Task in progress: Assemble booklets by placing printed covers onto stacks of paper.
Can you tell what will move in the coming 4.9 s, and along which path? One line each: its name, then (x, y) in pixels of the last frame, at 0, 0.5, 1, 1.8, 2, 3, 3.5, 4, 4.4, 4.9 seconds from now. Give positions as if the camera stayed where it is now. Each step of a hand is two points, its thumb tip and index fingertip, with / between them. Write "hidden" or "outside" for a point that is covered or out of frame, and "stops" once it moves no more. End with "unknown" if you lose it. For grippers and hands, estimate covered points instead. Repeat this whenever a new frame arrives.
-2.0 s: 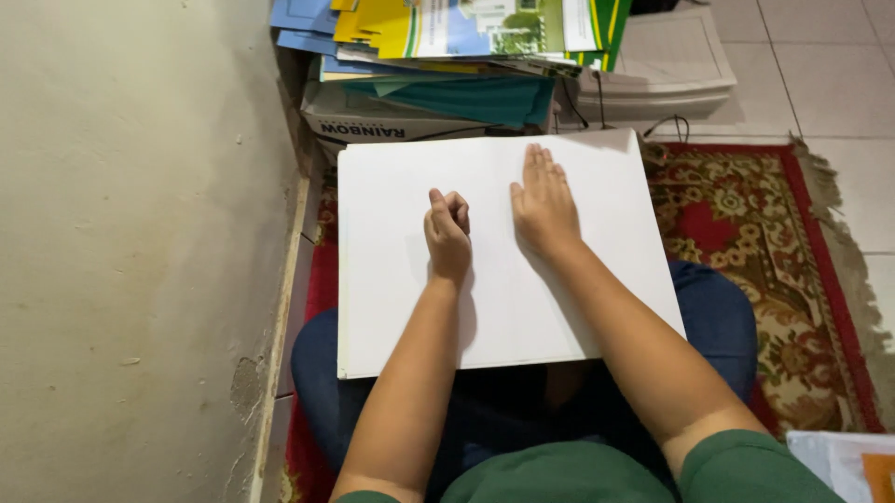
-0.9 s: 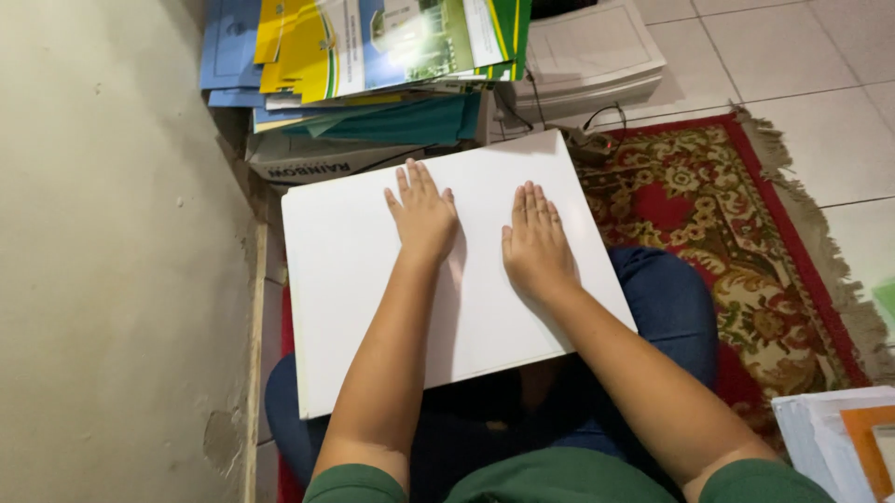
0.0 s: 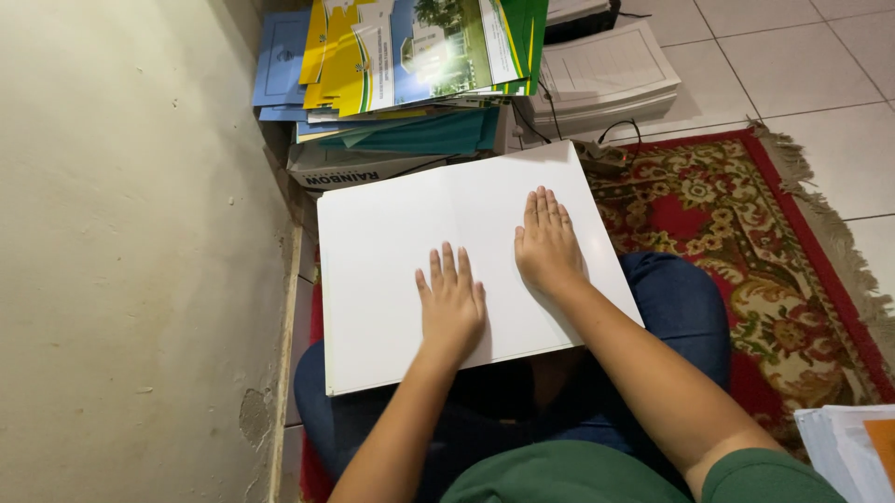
left hand: (479, 284)/(463, 252) (482, 207)/(459, 183) (468, 229)/(448, 204) (451, 268)/(441, 239) (450, 266)/(441, 238) (463, 197)/(444, 175) (464, 240)/(445, 214) (457, 257)/(443, 229) stops
right hand: (519, 228)/(532, 198) (523, 228)/(535, 197) (516, 224)/(527, 192) (439, 217)/(434, 186) (441, 219)/(439, 188) (507, 253)/(504, 221) (503, 251)/(501, 219) (469, 309)/(464, 268) (471, 299)/(463, 259) (453, 265)/(450, 228)

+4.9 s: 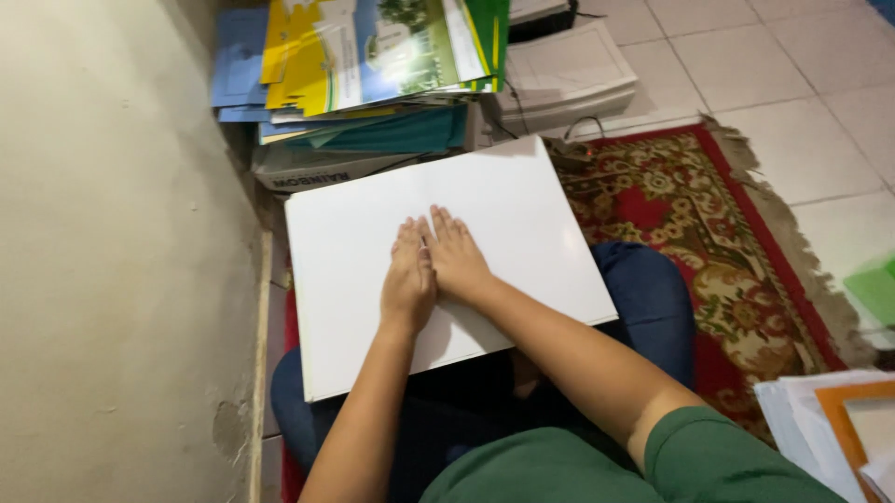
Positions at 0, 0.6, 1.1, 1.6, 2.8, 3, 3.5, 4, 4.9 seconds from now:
green and yellow printed cover: (394, 47) (394, 47) (394, 47) (394, 47) (377, 26) (379, 43) (527, 233) (518, 247) (515, 248)
left hand: (424, 251)/(417, 225) (424, 252)/(413, 229) (426, 246)/(413, 223) (429, 247)/(415, 218) outside/(309, 9) outside/(295, 9) (414, 165)/(417, 184) (427, 259)/(424, 239) (444, 267)/(436, 233)
right hand: (426, 258)/(421, 221) (464, 219)/(475, 183) (460, 212)/(468, 178) (457, 209)/(466, 178) (459, 214)/(468, 171) (485, 199)/(479, 176) (627, 248)/(617, 235) (591, 244)/(586, 217) (585, 239)/(583, 213)

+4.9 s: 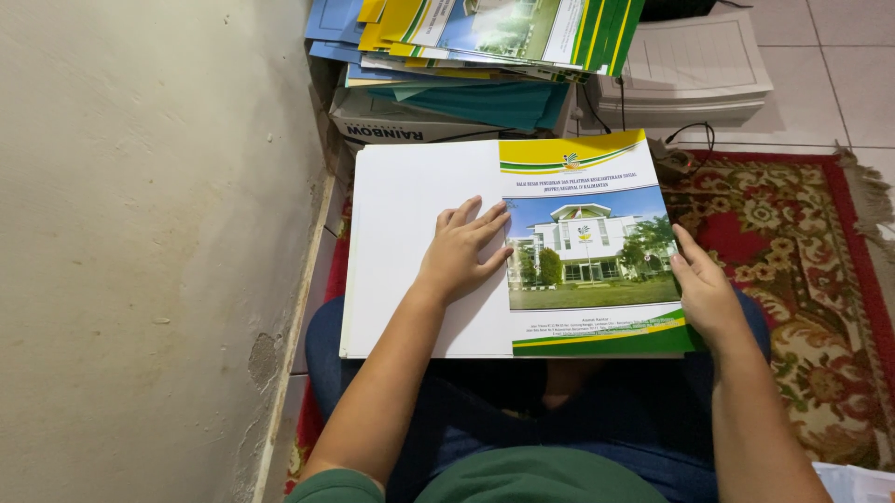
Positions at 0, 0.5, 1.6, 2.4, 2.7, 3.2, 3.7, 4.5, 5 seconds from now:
green and yellow printed cover: (590, 247) (588, 245) (523, 246) (525, 221) stops
left hand: (510, 249)/(510, 212) (511, 249)/(511, 213) (325, 225)/(348, 176) (496, 213)/(507, 181) (499, 198)/(507, 172) (502, 203)/(503, 185) (493, 186)/(502, 180) (498, 197)/(491, 165) (534, 233)/(533, 202)
right hand: (676, 256)/(679, 226) (663, 257)/(677, 223) (523, 283)/(519, 249) (509, 219)/(513, 183) (510, 246)/(517, 204) (513, 169)/(522, 135) (519, 231)/(525, 194) (511, 209)/(517, 171) (590, 238)/(607, 207)

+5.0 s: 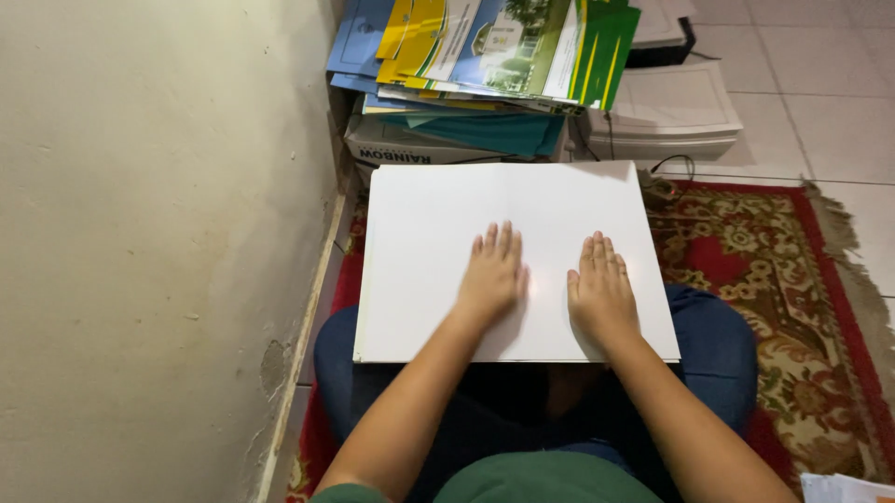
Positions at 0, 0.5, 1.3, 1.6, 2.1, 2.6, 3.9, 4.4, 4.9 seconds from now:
left hand: (520, 265)/(518, 235) (523, 177)/(504, 151) (496, 241)/(484, 202) (484, 245)/(475, 206) (476, 240)/(467, 202) (474, 236)/(471, 209) (525, 226)/(511, 198) (521, 183)/(506, 155) (555, 305)/(549, 267)
right hand: (573, 271)/(589, 242) (575, 278)/(592, 247) (517, 284)/(528, 247) (493, 212)/(504, 181) (499, 243)/(510, 206) (484, 225)/(497, 190) (570, 231)/(591, 204) (578, 241)/(598, 214) (574, 229)/(596, 201)

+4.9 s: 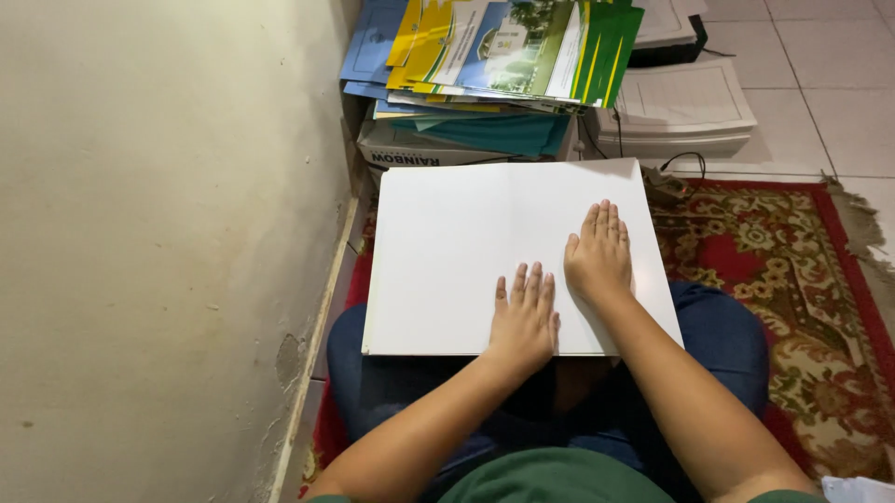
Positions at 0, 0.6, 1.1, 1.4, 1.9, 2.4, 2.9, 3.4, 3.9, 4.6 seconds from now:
green and yellow printed cover: (503, 45) (503, 45) (503, 45) (513, 64) (513, 61) (513, 66) (506, 68) (498, 73) (482, 75) (508, 201)
left hand: (554, 308)/(549, 273) (508, 206)/(494, 178) (510, 211)/(499, 182) (512, 209)/(499, 182) (511, 211)/(499, 182) (514, 210)/(501, 183) (512, 211)/(501, 184) (513, 214)/(502, 185) (517, 214)/(505, 185) (468, 241)/(477, 249)
right hand: (574, 236)/(595, 209) (591, 208)/(594, 189) (588, 109)/(605, 105) (587, 114)/(601, 99) (600, 81)/(604, 80) (583, 115)/(603, 96) (582, 92)/(592, 85) (583, 95)/(583, 87) (526, 126)/(536, 105) (577, 337)/(582, 310)

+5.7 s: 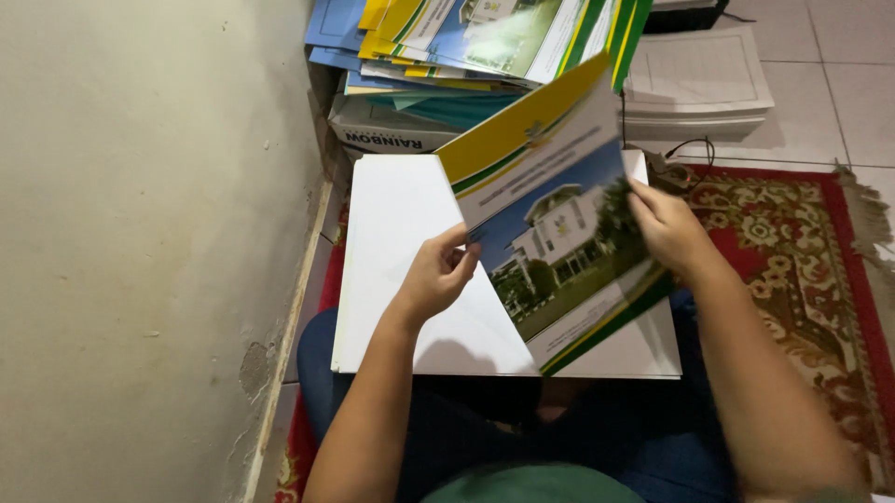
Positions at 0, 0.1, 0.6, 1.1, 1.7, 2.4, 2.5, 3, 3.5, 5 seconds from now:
green and yellow printed cover: (557, 221) (582, 231) (602, 258) (603, 261) (607, 258) (602, 232) (575, 224) (537, 253) stops
left hand: (480, 245)/(492, 243) (492, 238)/(503, 237) (497, 236)/(501, 227) (523, 260)/(517, 212) (522, 258)/(518, 215) (487, 237)/(500, 203) (474, 234)/(488, 209) (368, 240)/(396, 255) (378, 271)/(373, 266) (490, 249)/(500, 220)
right hand: (631, 198)/(620, 179) (663, 234)/(656, 210) (689, 265)/(688, 228) (685, 268)/(683, 231) (681, 257)/(686, 227) (614, 265)/(606, 246) (579, 274)/(574, 252) (515, 308)/(536, 264) (514, 311)/(533, 266) (512, 195)/(520, 160)

